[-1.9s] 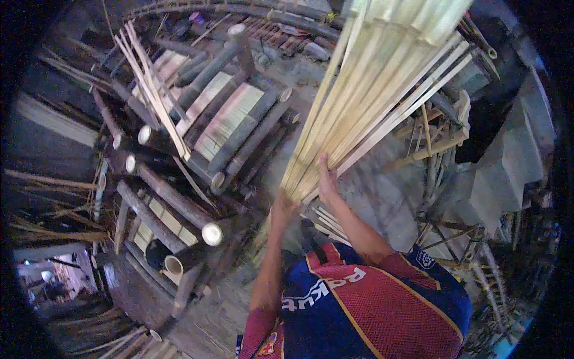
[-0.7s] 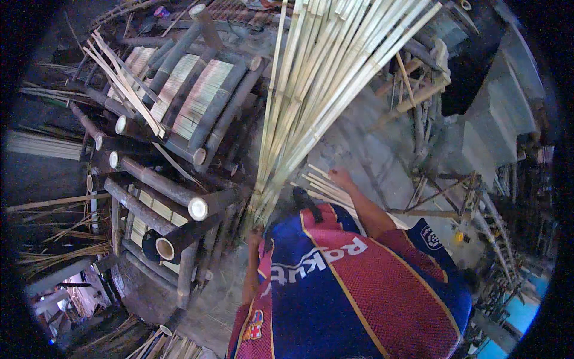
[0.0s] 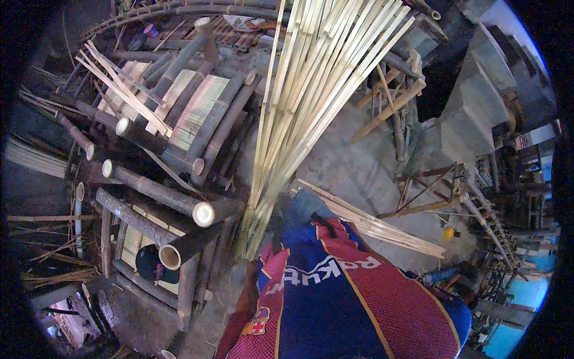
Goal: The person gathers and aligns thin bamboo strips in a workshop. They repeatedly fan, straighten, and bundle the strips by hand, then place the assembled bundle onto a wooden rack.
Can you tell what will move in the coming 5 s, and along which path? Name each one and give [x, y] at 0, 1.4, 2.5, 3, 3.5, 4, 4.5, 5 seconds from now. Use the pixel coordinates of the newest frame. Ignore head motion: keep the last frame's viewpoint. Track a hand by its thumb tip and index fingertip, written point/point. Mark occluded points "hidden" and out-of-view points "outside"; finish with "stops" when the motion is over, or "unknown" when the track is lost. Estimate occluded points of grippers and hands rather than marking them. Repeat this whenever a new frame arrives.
bundle of pale bamboo strips: [303, 103] [303, 103] [303, 103] [319, 50] [323, 51] [314, 50] [314, 59] [314, 59]
left hand: [259, 260]/[260, 260] [319, 158]/[316, 161] [294, 132]/[292, 131] [293, 126]/[294, 127] [297, 130]/[298, 128] [288, 135]/[292, 134] [284, 186]/[279, 189] [313, 179]/[317, 189]
right hand: [336, 226]/[338, 228] [378, 119]/[376, 120] [376, 131]/[375, 134] [372, 119]/[373, 124] [376, 121]/[377, 124] [370, 121]/[370, 122] [359, 112]/[358, 114] [357, 112]/[358, 115]

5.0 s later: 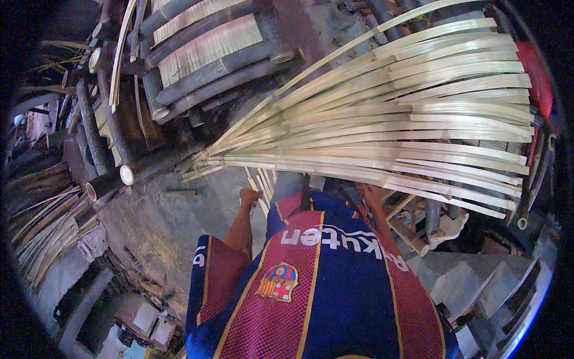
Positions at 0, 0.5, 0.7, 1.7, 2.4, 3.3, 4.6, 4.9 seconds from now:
bundle of pale bamboo strips: [354, 126] [354, 126] [354, 126] [354, 126] [354, 126] [354, 126] [395, 128] [396, 120]
left hand: [260, 190]/[256, 199] [234, 187]/[230, 189] [211, 202]/[210, 207] [304, 88]/[301, 92] [300, 89]/[300, 89] [243, 183]/[246, 187] [245, 179]/[248, 179] [244, 156]/[248, 155]
right hand: [360, 184]/[359, 185] [360, 184]/[359, 186] [360, 181]/[359, 183] [362, 196]/[360, 197] [365, 189]/[363, 191] [350, 184]/[352, 185] [384, 97]/[386, 86] [395, 88]/[394, 77]

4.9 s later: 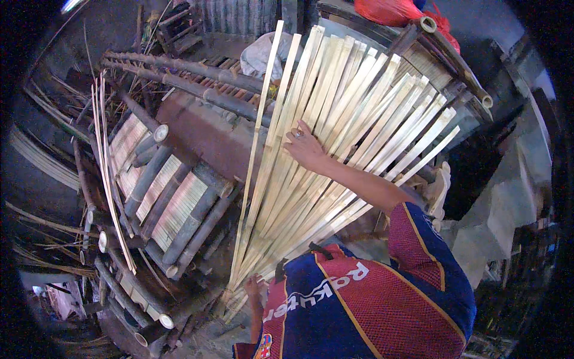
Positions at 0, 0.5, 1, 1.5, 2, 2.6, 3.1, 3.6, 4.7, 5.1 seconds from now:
bundle of pale bamboo strips: [314, 171] [310, 168] [308, 174] [307, 172] [310, 173] [308, 176] [312, 179] [312, 177] [303, 182] [307, 176]
left hand: [253, 274]/[256, 273] [258, 278]/[260, 276] [258, 283]/[261, 282] [270, 293]/[274, 293] [263, 282]/[267, 280] [281, 297]/[285, 295] [273, 290]/[276, 289] [273, 291]/[277, 289] [257, 181]/[257, 178] [255, 179]/[257, 177]
right hand: [296, 152]/[289, 145] [301, 157]/[299, 150] [292, 133]/[283, 122] [283, 142]/[281, 131] [284, 141]/[281, 134] [262, 132]/[257, 120] [272, 131]/[273, 127] [273, 129]/[267, 117] [256, 136]/[265, 132] [262, 138]/[267, 136]

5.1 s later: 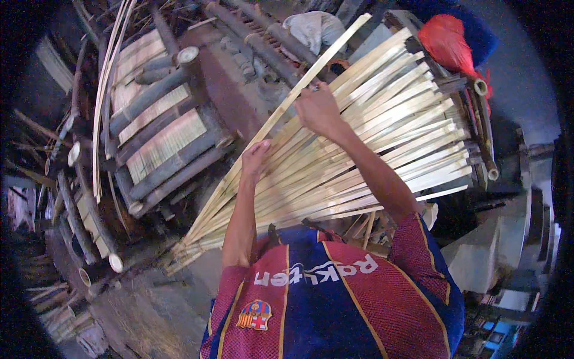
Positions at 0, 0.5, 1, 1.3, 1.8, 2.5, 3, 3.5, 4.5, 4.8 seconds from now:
left hand: [267, 142]/[268, 141] [282, 135]/[281, 141] [272, 147]/[264, 139] [247, 198]/[241, 191] [235, 248]/[235, 249] [232, 246]/[234, 247] [233, 250]/[233, 250] [233, 241]/[235, 241] [337, 107]/[334, 105] [333, 108]/[333, 106]
right hand: [301, 106]/[305, 107] [291, 120]/[294, 116] [321, 173]/[320, 175] [336, 156]/[332, 157] [321, 116]/[332, 119] [332, 137]/[332, 140] [337, 122]/[337, 121] [331, 116]/[328, 113] [296, 142]/[299, 139] [298, 142]/[299, 142]

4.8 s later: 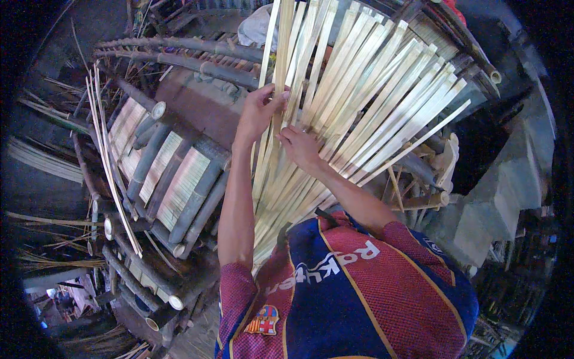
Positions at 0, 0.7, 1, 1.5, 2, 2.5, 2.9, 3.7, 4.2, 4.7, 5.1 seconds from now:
bundle of pale bamboo strips: [314, 148] [313, 148] [314, 148] [317, 147] [320, 139] [316, 146] [312, 150] [305, 155] [297, 169] [304, 149] [332, 139]
left hand: [285, 95]/[286, 92] [283, 94]/[279, 83] [265, 151]/[265, 146] [270, 256]/[271, 258] [268, 228]/[267, 227] [288, 174]/[286, 186] [291, 173]/[289, 184] [292, 175]/[296, 182] [273, 227]/[274, 228] [303, 283]/[303, 281] [321, 248]/[321, 250]
right hand: [279, 138]/[282, 138] [313, 155]/[314, 154] [342, 143]/[342, 141] [333, 134]/[343, 135] [316, 138]/[321, 136] [303, 148]/[304, 152] [311, 161]/[313, 161] [308, 161]/[315, 169] [322, 155]/[322, 154] [340, 172]/[337, 175] [360, 178]/[356, 180]

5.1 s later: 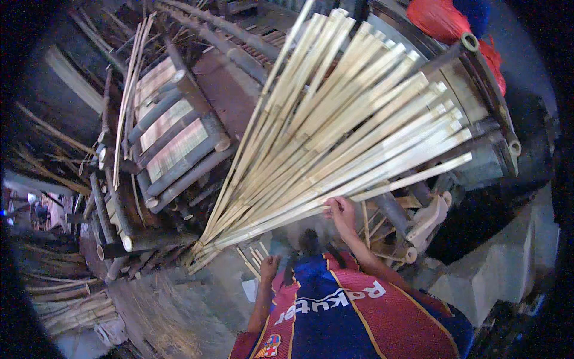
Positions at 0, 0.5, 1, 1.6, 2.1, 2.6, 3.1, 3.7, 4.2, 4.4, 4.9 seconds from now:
bundle of pale bamboo strips: [314, 153] [319, 158] [319, 165] [319, 165] [319, 165] [311, 163] [311, 166] [309, 168] [308, 164] [310, 165] [306, 174]
long pale bamboo strip: [361, 197] [361, 197] [361, 197] [349, 203] [338, 208] [332, 221] [336, 219] stops
left hand: [276, 256]/[277, 259] [262, 273]/[266, 276] [266, 272]/[266, 273] [273, 257]/[273, 256] [326, 222]/[320, 209] [331, 222]/[318, 199] [335, 224]/[325, 215] [336, 221]/[323, 200] [336, 223]/[328, 210] stops
right hand: [330, 200]/[327, 201] [321, 201]/[318, 202] [338, 209]/[336, 210] [344, 200]/[343, 203] [335, 217]/[335, 212] [359, 186]/[345, 184] [372, 195]/[352, 191] [375, 194]/[351, 191] [370, 198]/[354, 201] [371, 198]/[354, 200] [371, 194]/[352, 188]

